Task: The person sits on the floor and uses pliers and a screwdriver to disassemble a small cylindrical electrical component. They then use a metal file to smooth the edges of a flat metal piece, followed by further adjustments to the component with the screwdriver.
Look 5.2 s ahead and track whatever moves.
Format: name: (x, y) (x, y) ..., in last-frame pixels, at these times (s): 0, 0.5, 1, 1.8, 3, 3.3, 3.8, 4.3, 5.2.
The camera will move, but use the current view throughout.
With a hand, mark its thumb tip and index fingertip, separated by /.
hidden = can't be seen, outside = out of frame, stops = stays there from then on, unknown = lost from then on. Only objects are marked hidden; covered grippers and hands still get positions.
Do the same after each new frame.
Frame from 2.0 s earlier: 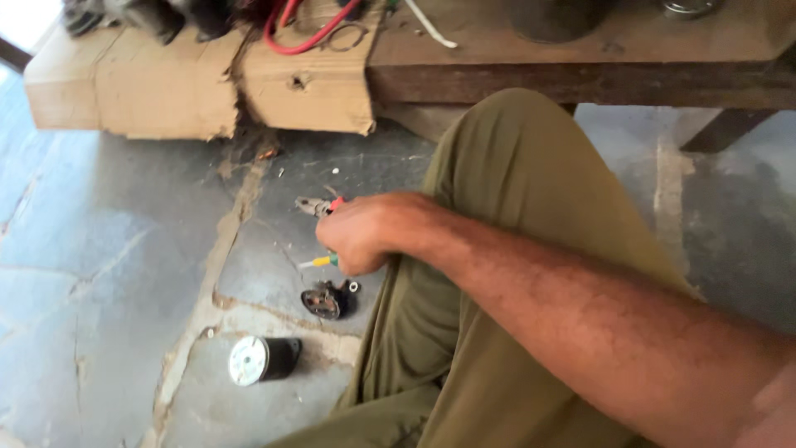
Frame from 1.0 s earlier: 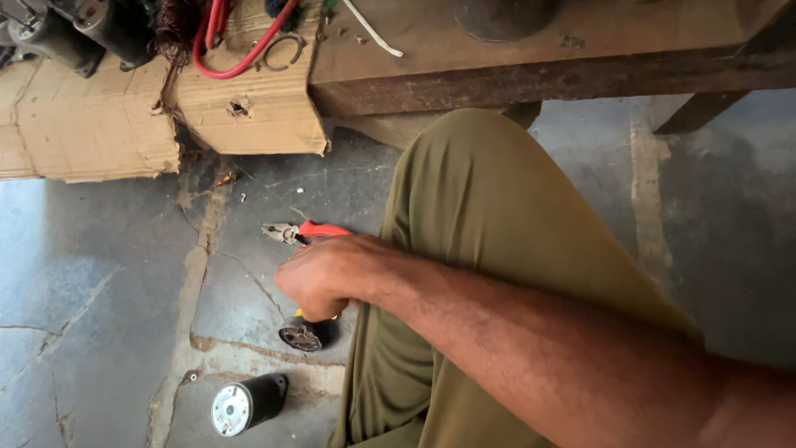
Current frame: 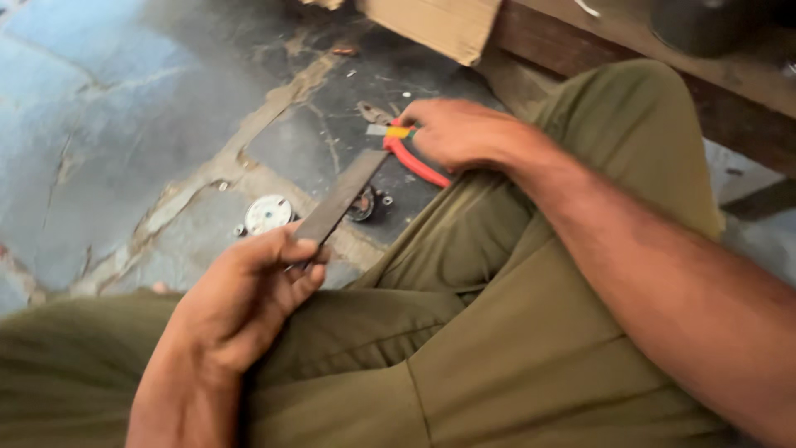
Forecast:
green and yellow screwdriver: (405, 133) (463, 260) (441, 322) (346, 270) (371, 258) (375, 251) stops
flat metal file: (336, 205) (360, 262) (364, 297) (259, 258) (310, 287) (296, 275) (259, 274) (262, 258) (256, 269)
left hand: (299, 246)/(304, 233) (339, 313)/(354, 288) (352, 343)/(379, 281) (204, 255)/(266, 236) (267, 295)/(294, 283) (276, 281)/(279, 269) (251, 275)/(199, 267) (109, 259)/(211, 266) (218, 280)/(198, 276)
right hand: (406, 140)/(405, 133) (480, 285)/(453, 232) (461, 336)/(432, 300) (367, 282)/(333, 256) (373, 273)/(358, 238) (380, 271)/(373, 235) (380, 268)/(371, 233) stops

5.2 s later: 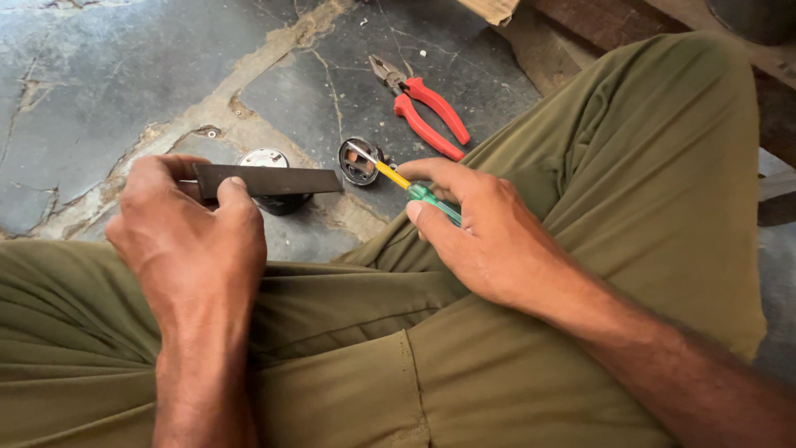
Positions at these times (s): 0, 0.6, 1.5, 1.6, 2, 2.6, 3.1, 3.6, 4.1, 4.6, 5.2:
green and yellow screwdriver: (410, 188) (416, 189) (348, 236) (342, 228) (322, 218) (342, 206) (314, 218) (330, 211) (305, 226) (302, 229) (316, 221)
flat metal file: (267, 180) (285, 177) (284, 200) (286, 200) (279, 198) (280, 196) (279, 198) (277, 203) (281, 205) (282, 205) (274, 201)
left hand: (223, 181)/(198, 170) (260, 181)/(237, 158) (279, 219)/(252, 201) (273, 220)/(251, 208) (264, 215)/(246, 210) (265, 214)/(236, 197) (266, 216)/(240, 204) (265, 219)/(240, 208) (268, 220)/(241, 214) (269, 217)/(247, 212) (249, 210)/(257, 213)
right hand: (414, 208)/(408, 170) (416, 208)/(407, 168) (357, 249)/(332, 215) (361, 253)/(335, 219) (350, 255)/(326, 214) (342, 246)/(321, 205) (344, 249)/(327, 215) (343, 240)/(329, 213) (336, 247)/(318, 219) stops

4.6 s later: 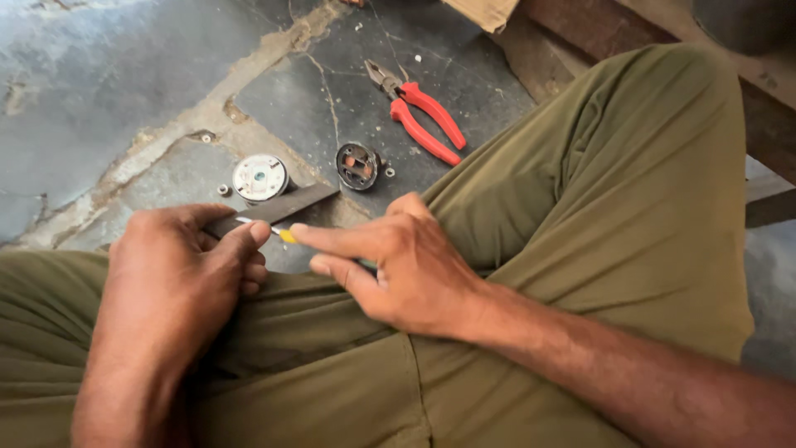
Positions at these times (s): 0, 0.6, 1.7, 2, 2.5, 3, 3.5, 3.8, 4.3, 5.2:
green and yellow screwdriver: (291, 236) (304, 228) (356, 184) (348, 177) (315, 220) (286, 223) (258, 249) (237, 264) (247, 192) (301, 199)
flat metal file: (271, 212) (262, 207) (283, 187) (276, 176) (268, 180) (263, 194) (250, 187) (228, 178) (207, 163) (198, 167)
left hand: (258, 224)/(235, 219) (236, 218)/(245, 220) (204, 206)/(222, 194) (191, 203)/(208, 189) (187, 210)/(211, 192) (177, 226)/(204, 205) (164, 228)/(193, 205) (143, 228)/(169, 201) (131, 224)/(151, 196) (129, 222)/(150, 194)
right hand: (328, 257)/(309, 229) (331, 258)/(310, 229) (348, 232)/(323, 195) (344, 229)/(320, 188) (354, 250)/(333, 214) (317, 253)/(289, 211) (305, 255)/(270, 205) (301, 267)/(259, 226) (278, 230)/(229, 181) (305, 224)/(283, 171)

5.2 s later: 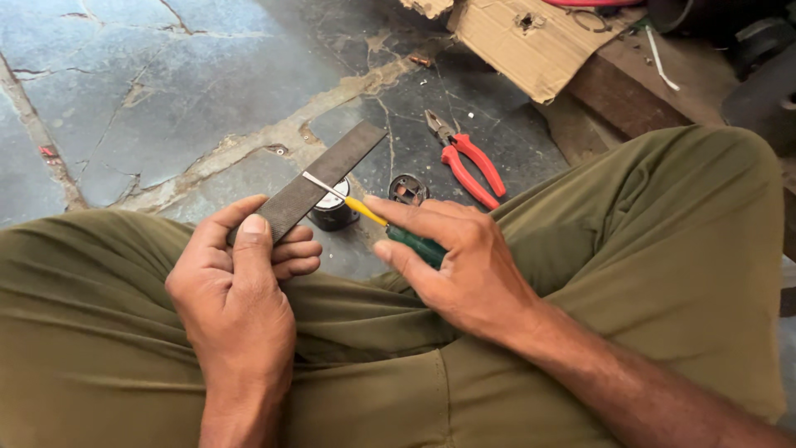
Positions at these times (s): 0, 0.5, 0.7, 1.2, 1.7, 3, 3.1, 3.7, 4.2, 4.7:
green and yellow screwdriver: (386, 225) (396, 226) (396, 226) (399, 197) (384, 214) (367, 213) (361, 218) (400, 189) (383, 187) (390, 183)
left hand: (252, 218)/(265, 199) (253, 215)/(267, 198) (253, 215)/(268, 199) (244, 217)/(258, 199) (242, 219)/(256, 201) (237, 221)/(252, 204) stops
right hand: (385, 246)/(376, 200) (420, 211)/(386, 243) (408, 216)/(377, 222) (406, 204)/(382, 199) (404, 209)/(383, 206) (409, 235)/(381, 185) (411, 251)/(382, 206) (424, 246)/(400, 201) (414, 245)/(384, 199) (409, 232)/(381, 187)

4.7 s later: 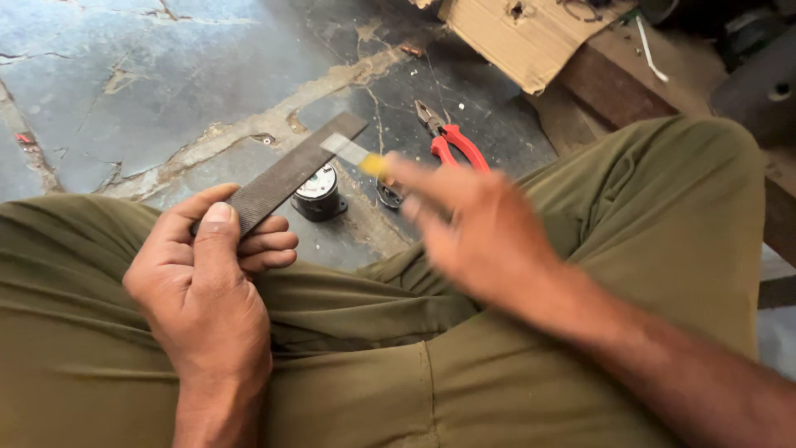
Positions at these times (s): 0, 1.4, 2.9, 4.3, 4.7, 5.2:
green and yellow screwdriver: (379, 168) (323, 228) (419, 196) (394, 246) (386, 252) (370, 253)
flat metal file: (286, 175) (288, 163) (284, 165) (337, 221) (341, 224) (333, 218)
left hand: (216, 205)/(233, 187) (212, 203)/(230, 185) (215, 199)/(232, 182) (300, 211)/(318, 228) (297, 207)/(309, 217) (296, 208)/(310, 224)
right hand: (399, 218)/(370, 171) (382, 231)/(350, 183) (452, 184)/(402, 215) (401, 259)/(391, 237) (396, 264)/(378, 239) (381, 269)/(363, 238)

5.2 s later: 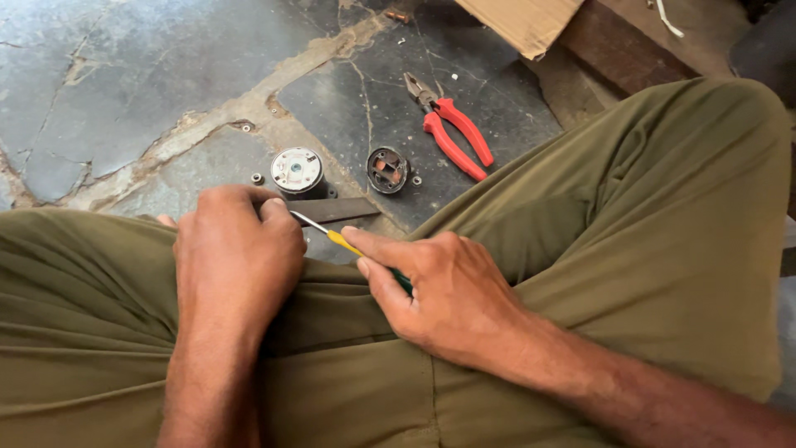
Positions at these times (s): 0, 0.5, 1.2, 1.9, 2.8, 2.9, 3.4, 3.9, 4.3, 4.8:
green and yellow screwdriver: (357, 251) (391, 245) (399, 230) (353, 255) (368, 256) (356, 259) (364, 261) (358, 264) (356, 266) (360, 261)
left hand: (274, 203)/(292, 218) (276, 201)/(296, 215) (277, 199)/(283, 199) (278, 198)/(283, 205) (274, 201)/(288, 214) (275, 201)/(290, 215) (277, 201)/(287, 208) (276, 199)/(282, 206) (277, 199)/(286, 208) (276, 201)/(282, 203)
right hand: (369, 269)/(349, 234) (394, 248)/(384, 222) (400, 242)/(377, 222) (363, 270)/(340, 230) (371, 277)/(352, 230) (361, 280)/(334, 226) (368, 281)/(335, 231) (364, 289)/(335, 230) stops

